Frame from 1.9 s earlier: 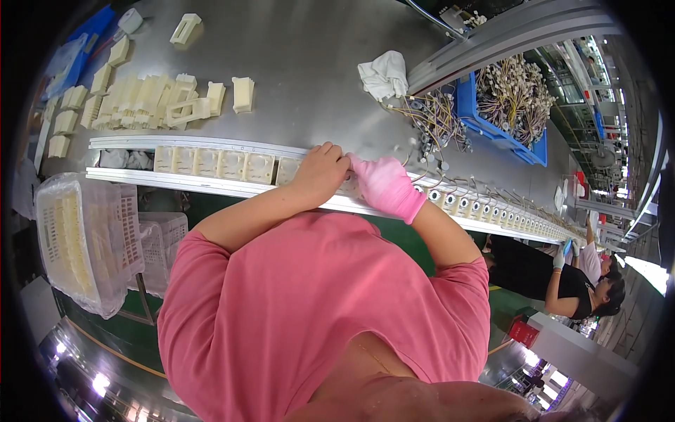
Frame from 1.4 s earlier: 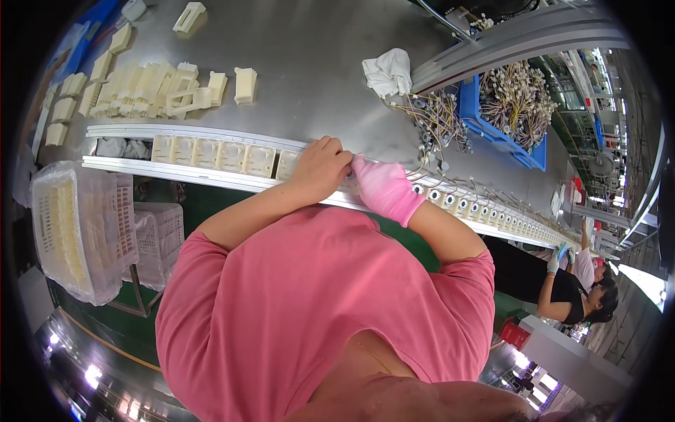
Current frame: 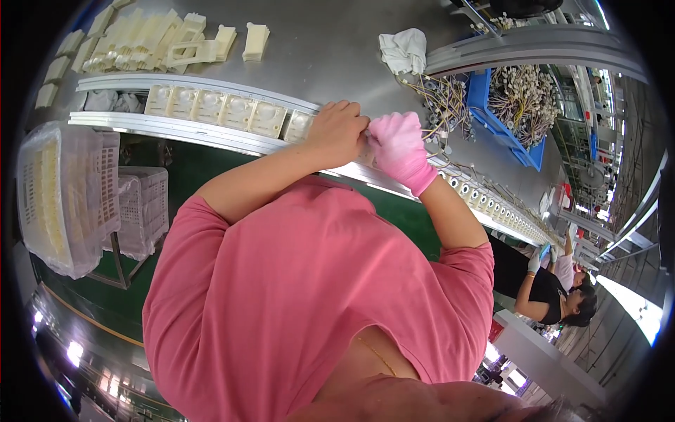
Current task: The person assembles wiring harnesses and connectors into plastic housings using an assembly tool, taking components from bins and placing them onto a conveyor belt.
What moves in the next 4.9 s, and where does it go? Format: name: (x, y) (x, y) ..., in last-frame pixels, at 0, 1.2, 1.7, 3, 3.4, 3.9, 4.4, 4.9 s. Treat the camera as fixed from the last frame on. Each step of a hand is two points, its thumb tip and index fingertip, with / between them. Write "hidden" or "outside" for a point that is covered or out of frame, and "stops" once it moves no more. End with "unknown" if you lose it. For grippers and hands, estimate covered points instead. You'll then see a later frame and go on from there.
wire harness with round sensor: (371, 135) (405, 135) stops
wire harness with round sensor: hidden (450, 120) (452, 86) (343, 118) (341, 118) (334, 125) (336, 124) (342, 125)
left hand: (360, 135)/(359, 130) (356, 137)/(355, 133) (411, 108)/(421, 81) (327, 131)/(329, 124) (323, 126)/(325, 118) (327, 127)/(327, 119) (328, 129)/(331, 120) (332, 127)/(331, 121)
right hand: (373, 136)/(379, 136) (451, 119)/(449, 122) (465, 78)/(439, 64) (331, 142)/(342, 130) (336, 139)/(338, 122) (342, 131)/(340, 110) (352, 135)/(341, 106) (355, 134)/(356, 120)

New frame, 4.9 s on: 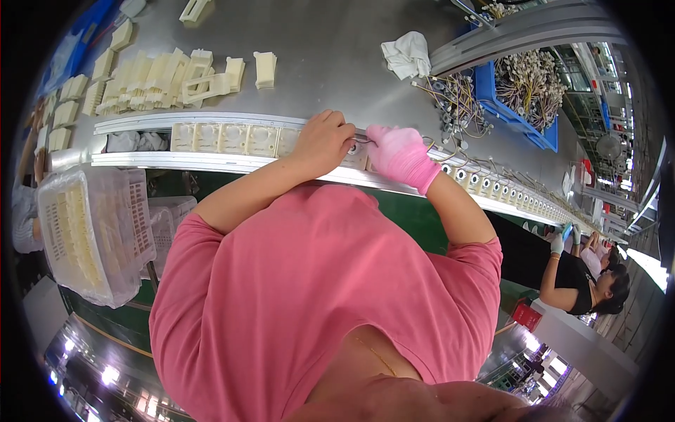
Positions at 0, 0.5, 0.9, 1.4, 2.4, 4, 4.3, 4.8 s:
wire harness with round sensor: (360, 139) (348, 144) (357, 141) (362, 141) (376, 130) stops
wire harness with round sensor: hidden hidden hidden hidden (452, 70) (333, 159) (336, 164) (325, 132)
left hand: (351, 142)/(349, 136) (345, 140)/(345, 134) (349, 143)/(352, 138) (352, 147)/(356, 140) (386, 103)/(387, 75) (313, 141)/(316, 130) (316, 141)/(318, 130) (322, 138)/(321, 131)
right hand: (373, 145)/(373, 132) (356, 149)/(360, 146) (364, 145)/(374, 147) (369, 145)/(378, 147) (455, 84)/(447, 73) (323, 146)/(322, 132) (324, 151)/(327, 142) (339, 131)/(326, 113)

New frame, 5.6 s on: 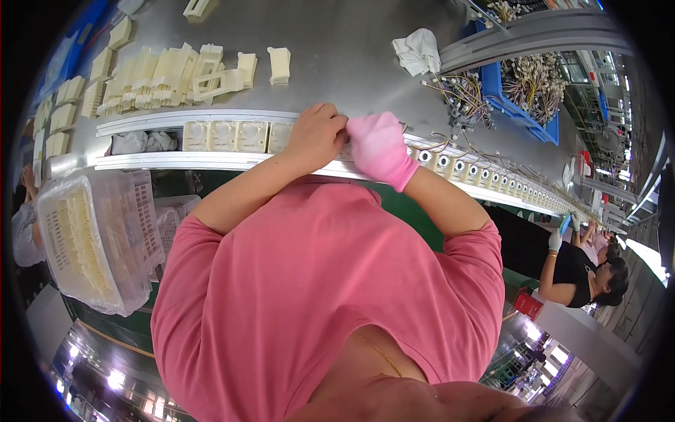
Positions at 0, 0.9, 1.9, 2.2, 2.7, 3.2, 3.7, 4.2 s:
wire harness with round sensor: (347, 133) (355, 134) (369, 119) stops
wire harness with round sensor: hidden hidden (481, 88) (379, 67) (302, 72) (335, 125) (332, 130) (303, 71)
left hand: (342, 133)/(342, 128) (348, 139)/(350, 131) (347, 119)/(352, 99) (375, 98)/(375, 99) (321, 88)/(324, 91) (311, 135)/(313, 130) (302, 135)/(303, 124) (303, 132)/(309, 120)
right hand: (357, 140)/(360, 139) (363, 138)/(368, 138) (501, 93)/(499, 83) (411, 74)/(397, 56) (316, 112)/(322, 97) (321, 147)/(325, 131) (314, 143)/(317, 139) (310, 136)/(309, 122)

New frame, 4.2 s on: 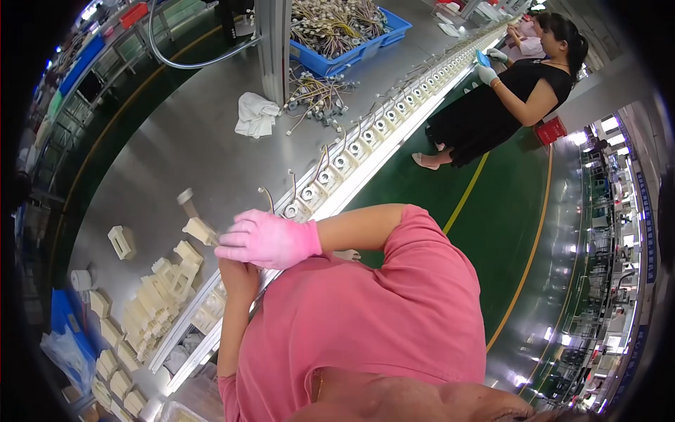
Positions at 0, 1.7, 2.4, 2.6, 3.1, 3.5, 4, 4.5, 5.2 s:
wire harness with round sensor: (206, 228) (254, 240) (263, 234) (265, 231) (264, 242) hidden hidden hidden hidden
wire harness with round sensor: hidden hidden hidden hidden (312, 115) (315, 43) (204, 173) (210, 221) (264, 245)
left hand: (252, 253)/(246, 243) (258, 245)/(253, 239) (263, 246)/(258, 239) (263, 248)/(256, 240) (265, 252)/(258, 247) (236, 228)/(218, 210) (223, 218)/(242, 229) (225, 238)/(231, 248) (242, 268)/(235, 264)
right hand: (249, 257)/(239, 251) (266, 238)/(264, 235) (273, 229)/(276, 226) (270, 226)/(269, 222) (312, 121)/(316, 118) (312, 53)/(305, 46) (218, 168)/(204, 152) (234, 250)/(223, 238) (253, 265)/(238, 258)

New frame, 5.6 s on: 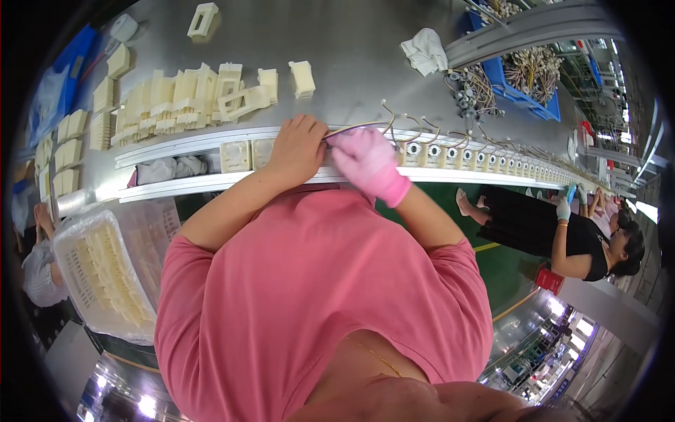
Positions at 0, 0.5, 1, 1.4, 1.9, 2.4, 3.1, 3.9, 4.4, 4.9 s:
wire harness with round sensor: (350, 128) (334, 132) (340, 132) (347, 132) (354, 136) (428, 140) (535, 158) stops
cream plastic housing: (235, 156) (235, 156) (235, 156) (235, 156) (235, 156) (250, 154) (271, 152) (305, 150) (421, 155) (498, 164)
cream plastic housing: (263, 153) (263, 153) (263, 153) (263, 153) (263, 153) (276, 151) (294, 148) (318, 148) (420, 154) (497, 165)
left hand: (324, 145)/(323, 134) (325, 142)/(323, 135) (324, 140)/(321, 134) (329, 140)/(330, 133) (329, 142)/(329, 135) (287, 142)/(289, 105) (268, 162)/(277, 119) (287, 161)/(295, 114) (391, 162)/(406, 122) (477, 175)/(488, 148)
right hand: (341, 147)/(335, 138) (346, 137)/(333, 123) (342, 132)/(346, 130) (346, 139)/(347, 138) (352, 141)/(355, 140) (325, 144)/(325, 110) (301, 158)/(305, 124) (324, 160)/(331, 122) (424, 153)/(429, 131) (504, 153)/(505, 141)

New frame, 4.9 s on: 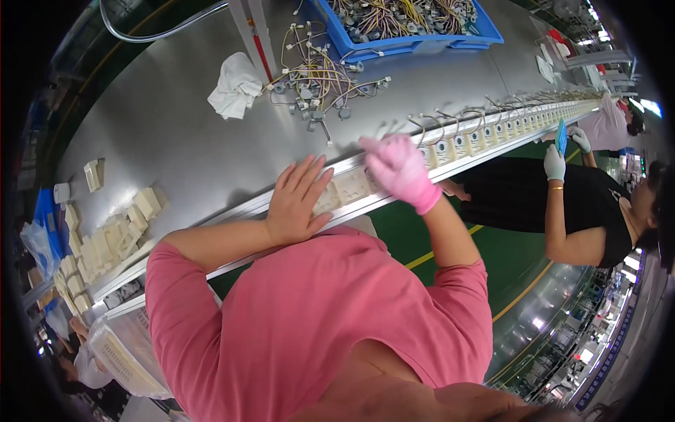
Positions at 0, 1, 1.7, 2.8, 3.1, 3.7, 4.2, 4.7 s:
wire harness with round sensor: hidden (343, 89) (394, 130) (400, 142) (398, 145) (398, 140) (389, 151) (383, 149)
cream plastic housing: (325, 198) (348, 184) stops
cream plastic housing: (352, 186) (375, 171) hidden hidden hidden hidden hidden hidden
cream plastic housing: (376, 177) (401, 166) (401, 166) (401, 166) (401, 166) (401, 166) (401, 166) hidden
left hand: (329, 213)/(329, 169) (369, 83)/(383, 106) (391, 146)/(383, 150) (382, 160)/(380, 153) (383, 162)/(380, 155) (386, 160)/(383, 150) (387, 157)/(384, 149) (385, 154)/(382, 149)
right hand: (375, 153)/(367, 136) (381, 88)/(385, 85) (397, 155)/(398, 144) (396, 162)/(392, 150) (395, 165)/(392, 157) (408, 161)/(394, 148) (406, 154)/(392, 142) (396, 153)/(398, 150)

